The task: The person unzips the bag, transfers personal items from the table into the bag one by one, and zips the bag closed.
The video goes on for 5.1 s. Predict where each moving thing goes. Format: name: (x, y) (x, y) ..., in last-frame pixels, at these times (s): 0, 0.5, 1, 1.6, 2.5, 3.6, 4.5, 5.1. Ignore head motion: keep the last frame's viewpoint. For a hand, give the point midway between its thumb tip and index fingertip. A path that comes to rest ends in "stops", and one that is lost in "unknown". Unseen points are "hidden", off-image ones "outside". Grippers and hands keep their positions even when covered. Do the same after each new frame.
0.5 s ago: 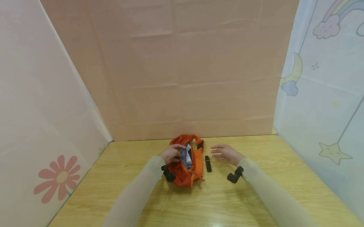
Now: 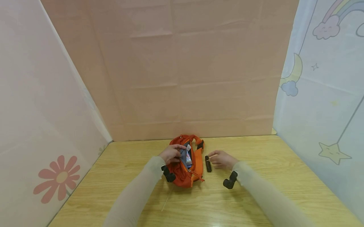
small black tube: (208, 164) (208, 165) (208, 164) (202, 156) (194, 157) (193, 154) (193, 152) (193, 151)
right hand: (211, 160) (208, 164) (209, 163) (204, 153) (196, 155) (197, 155) stops

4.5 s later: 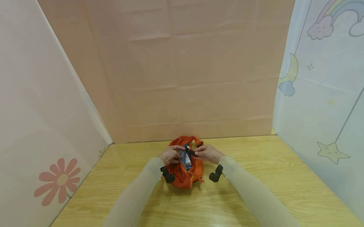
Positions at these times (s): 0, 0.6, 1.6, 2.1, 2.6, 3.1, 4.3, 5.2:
left hand: (186, 154) (186, 154) (185, 154) (185, 154) (185, 154) (185, 154) (188, 149) (196, 159)
right hand: (197, 154) (197, 153) (194, 155) (193, 152) (192, 151) (197, 148) (219, 153) (220, 154)

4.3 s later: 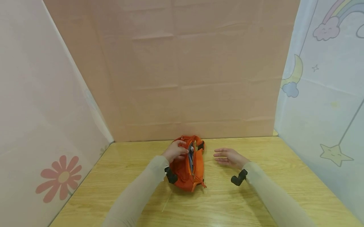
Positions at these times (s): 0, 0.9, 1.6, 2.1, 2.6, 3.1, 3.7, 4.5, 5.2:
left hand: (190, 149) (198, 159) (198, 189) (198, 195) (194, 193) stops
right hand: (221, 153) (222, 154) (222, 154) (221, 154) (221, 154) (221, 154) (202, 166) (199, 181) (199, 180)

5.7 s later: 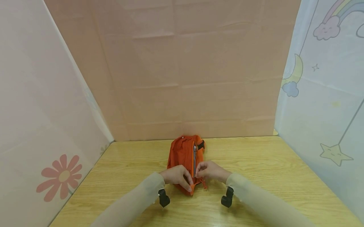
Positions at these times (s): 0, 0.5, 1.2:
right hand: (199, 178) (201, 169) (201, 157)

